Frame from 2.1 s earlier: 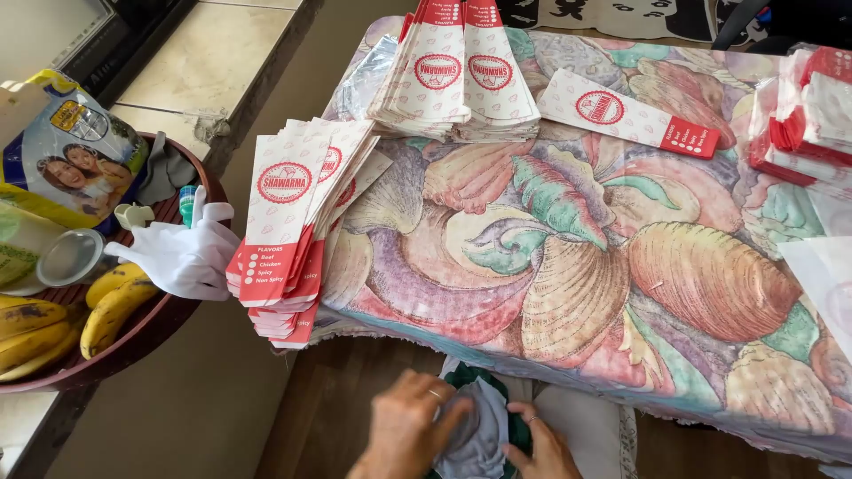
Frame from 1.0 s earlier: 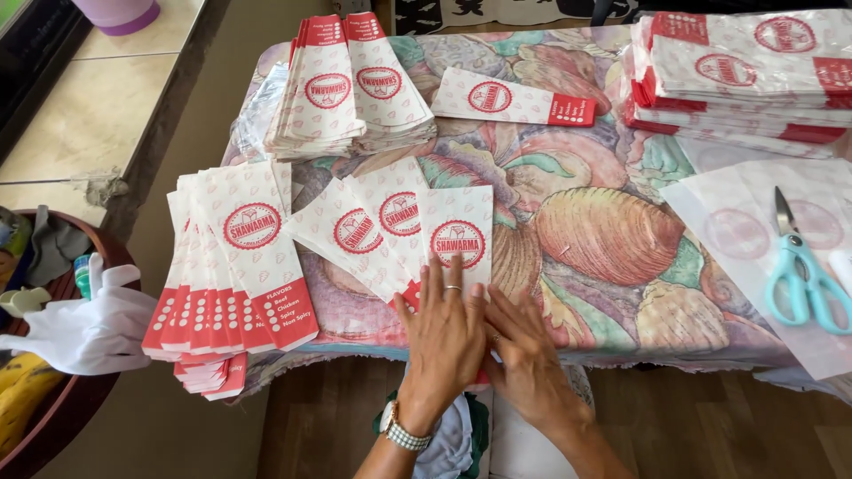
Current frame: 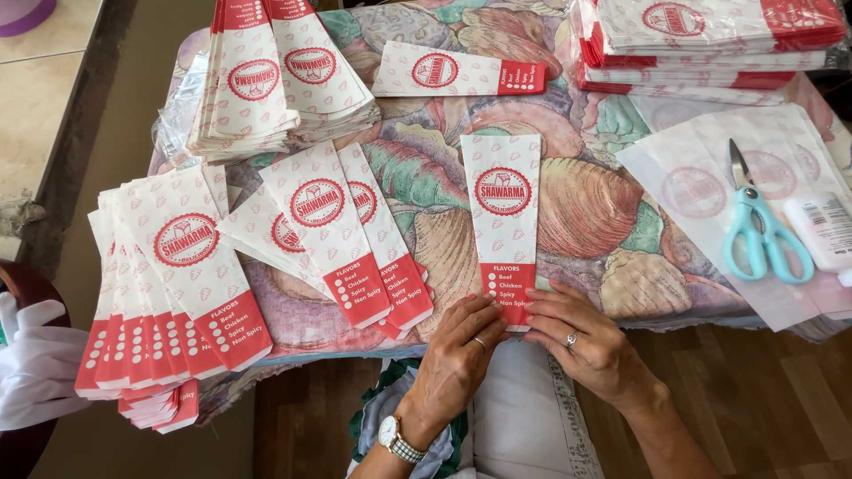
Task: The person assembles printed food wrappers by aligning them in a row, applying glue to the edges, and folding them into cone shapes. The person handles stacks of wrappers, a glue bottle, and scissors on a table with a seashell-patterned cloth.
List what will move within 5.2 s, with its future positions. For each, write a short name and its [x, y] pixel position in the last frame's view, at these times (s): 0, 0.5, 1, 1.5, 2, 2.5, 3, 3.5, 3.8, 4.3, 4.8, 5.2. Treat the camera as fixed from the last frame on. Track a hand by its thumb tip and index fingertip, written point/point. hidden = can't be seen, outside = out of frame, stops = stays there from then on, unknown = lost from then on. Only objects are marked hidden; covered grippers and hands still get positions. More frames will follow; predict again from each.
red and white shawarma wrapper: [503, 226] [503, 226] [506, 227] [636, 206] [639, 205] [639, 205] [639, 205] [639, 205] [637, 202] [643, 206] stops
red and white shawarma wrapper: [374, 236] [374, 236] [374, 236] [435, 236] [501, 227] [508, 223] [515, 223] [512, 222] [561, 214] [580, 210] [582, 210] [589, 216]
red and white shawarma wrapper: [333, 234] [333, 234] [333, 234] [399, 233] [466, 215] [421, 216] [421, 216] [421, 216] [421, 216] [421, 216] [431, 215] [534, 213]
left hand: [506, 333]/[506, 320] [504, 313]/[501, 309] [495, 311]/[501, 310] [464, 302]/[477, 257] [484, 297]/[490, 275] [531, 333]/[527, 314] [530, 313]/[528, 309] [513, 319]/[527, 289] [564, 316]/[577, 285] [582, 309]/[602, 281] [479, 299]/[483, 266] [562, 296]/[566, 267]
right hand: [526, 337]/[525, 322] [524, 319]/[530, 320] [507, 312]/[507, 287] [653, 292]/[642, 264] [522, 332]/[520, 299] [535, 330]/[539, 310] [542, 315]/[547, 313] [600, 303]/[580, 285] [640, 294]/[647, 269] [656, 299]/[661, 273] [582, 298]/[580, 279] [584, 304]/[586, 282]

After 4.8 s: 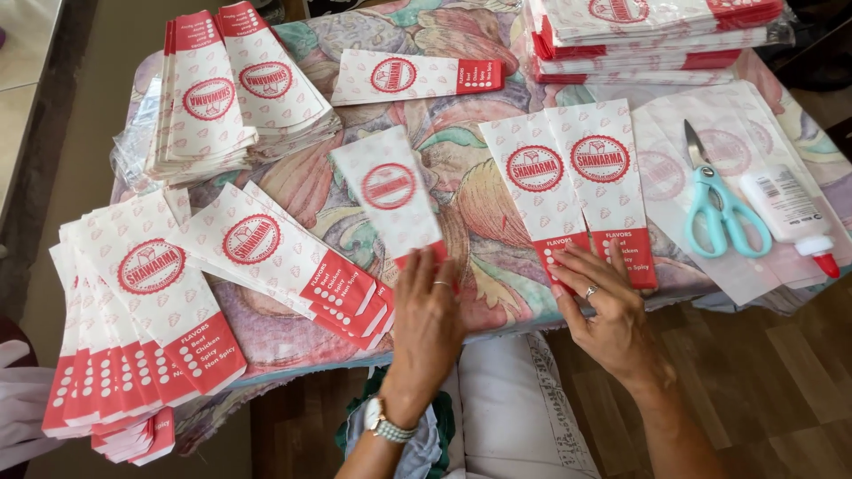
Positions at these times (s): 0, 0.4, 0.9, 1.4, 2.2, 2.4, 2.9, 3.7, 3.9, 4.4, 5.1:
red and white shawarma wrapper: [399, 218] [499, 207] [502, 211] stops
red and white shawarma wrapper: [281, 262] [281, 262] [281, 262] [281, 262] [281, 262] [281, 262] [281, 262] [446, 217] [445, 217] [444, 221] [444, 224]
left hand: [452, 298]/[454, 265] [531, 288]/[534, 258] [539, 319]/[529, 288] [526, 316]/[522, 302] [507, 306]/[519, 295] [510, 307]/[520, 285] [501, 306]/[522, 282] [469, 298]/[487, 252] [467, 303]/[488, 260] [472, 330]/[468, 309] [459, 311]/[459, 310]
right hand: [552, 287]/[548, 270] [555, 293]/[554, 272] [548, 296]/[548, 271] [533, 315]/[535, 296] [551, 298]/[545, 293] [579, 291]/[569, 277] [553, 291]/[546, 275] [518, 300]/[510, 288] [519, 302]/[511, 285] [483, 330]/[482, 310] [483, 308]/[488, 307]

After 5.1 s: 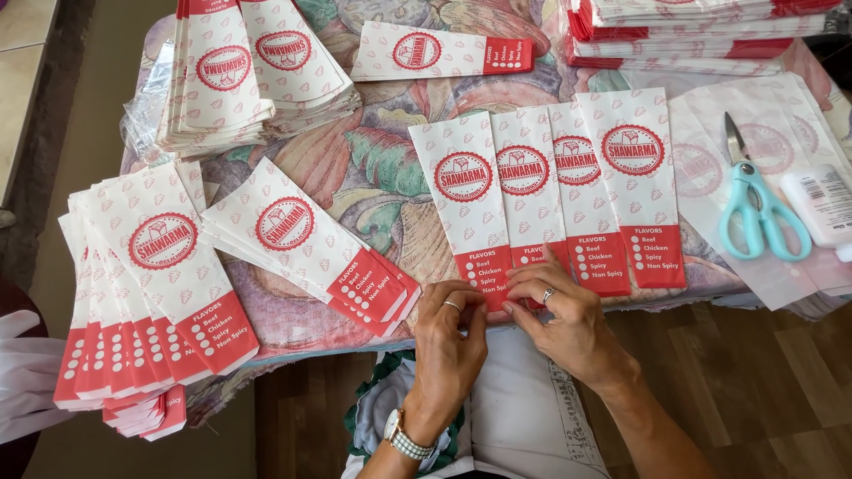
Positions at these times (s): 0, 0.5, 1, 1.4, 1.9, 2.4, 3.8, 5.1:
red and white shawarma wrapper: [313, 249] [306, 248] [288, 254] [412, 223] [425, 223] stops
red and white shawarma wrapper: hidden hidden hidden [275, 255] [275, 255] [275, 255] [233, 259] [199, 286]
left hand: [481, 302]/[481, 301] [406, 289]/[397, 265] [358, 310]/[347, 268] [464, 289]/[466, 242] [432, 301]/[441, 279] [435, 330]/[432, 314] [314, 304]/[296, 282] [279, 296]/[279, 264]
right hand: [505, 300]/[511, 299] [514, 301]/[494, 290] [518, 305]/[493, 290] [524, 306]/[497, 287] [535, 301]/[500, 289] [451, 329]/[449, 317] [458, 319]/[432, 298] [351, 375]/[322, 330]

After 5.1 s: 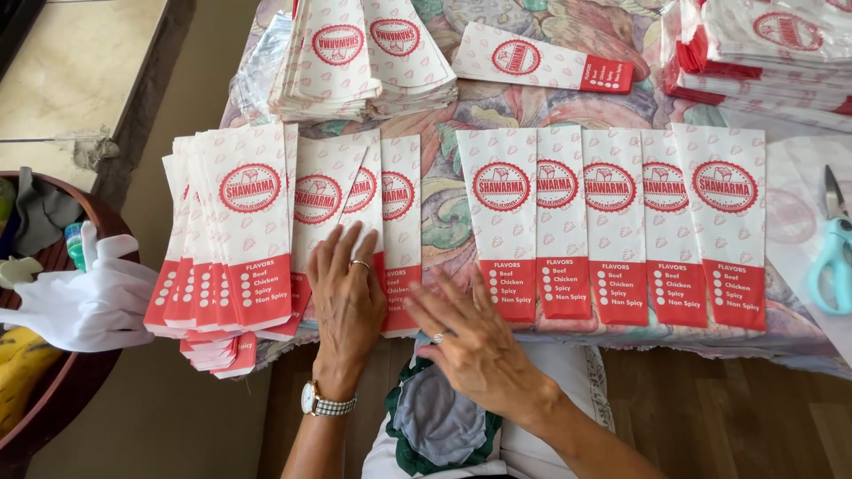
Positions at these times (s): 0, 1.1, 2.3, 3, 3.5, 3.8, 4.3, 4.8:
red and white shawarma wrapper: [399, 234] [457, 225] [452, 227] [461, 226] stops
red and white shawarma wrapper: [361, 228] [353, 227] [353, 227] [413, 228] stops
left hand: [364, 263]/[373, 233] [459, 297]/[458, 266] [438, 317]/[454, 305] [411, 303]/[429, 270] [403, 316]/[404, 302] [407, 333]/[403, 313] [400, 323]/[403, 305] [390, 308]/[401, 300]
right hand: [419, 351]/[406, 301] [504, 316]/[507, 291] [481, 316]/[475, 315] [484, 321]/[460, 307] [519, 313]/[510, 293] [508, 310]/[504, 293] [420, 321]/[417, 306] [426, 311]/[421, 304]

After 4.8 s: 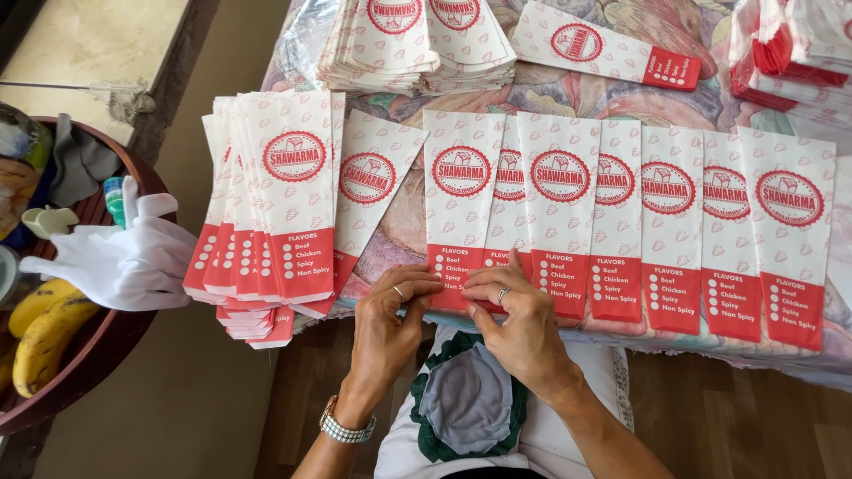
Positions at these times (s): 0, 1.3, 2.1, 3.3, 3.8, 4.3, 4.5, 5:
red and white shawarma wrapper: [353, 216] [402, 209] [404, 206] stops
red and white shawarma wrapper: [297, 197] [297, 197] [297, 197] [262, 204] [285, 201] [357, 209] [352, 203] [342, 209]
left hand: [429, 297]/[443, 290] [386, 281]/[393, 267] [382, 293]/[382, 292] [269, 238]/[275, 246] [284, 232]/[285, 233] [361, 261]/[370, 239] [355, 253]/[362, 231] [325, 301]/[336, 293]
right hand: [466, 303]/[462, 296] [463, 307]/[448, 287] [407, 297]/[411, 296] [410, 301]/[406, 297] [410, 302]/[406, 296] [412, 303]/[393, 288] [412, 304]/[395, 292] [404, 306]/[379, 299]

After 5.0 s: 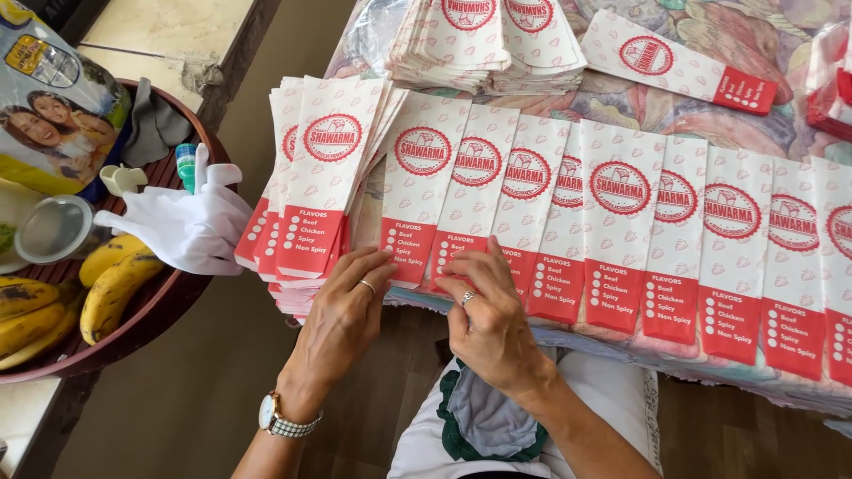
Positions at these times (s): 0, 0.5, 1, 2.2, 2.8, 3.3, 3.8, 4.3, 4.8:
red and white shawarma wrapper: [415, 190] [409, 191] [413, 189] [454, 177] stops
left hand: [385, 279]/[396, 272] [382, 277]/[389, 277] [391, 272]/[389, 263] [815, 320]/[831, 314] [845, 361]/outside [823, 369]/[851, 336] [850, 371]/outside [831, 332]/[851, 334] [828, 330]/outside
right hand: [460, 293]/[436, 283] [403, 285]/[407, 284] [409, 276]/[411, 272] outside outside outside outside outside outside

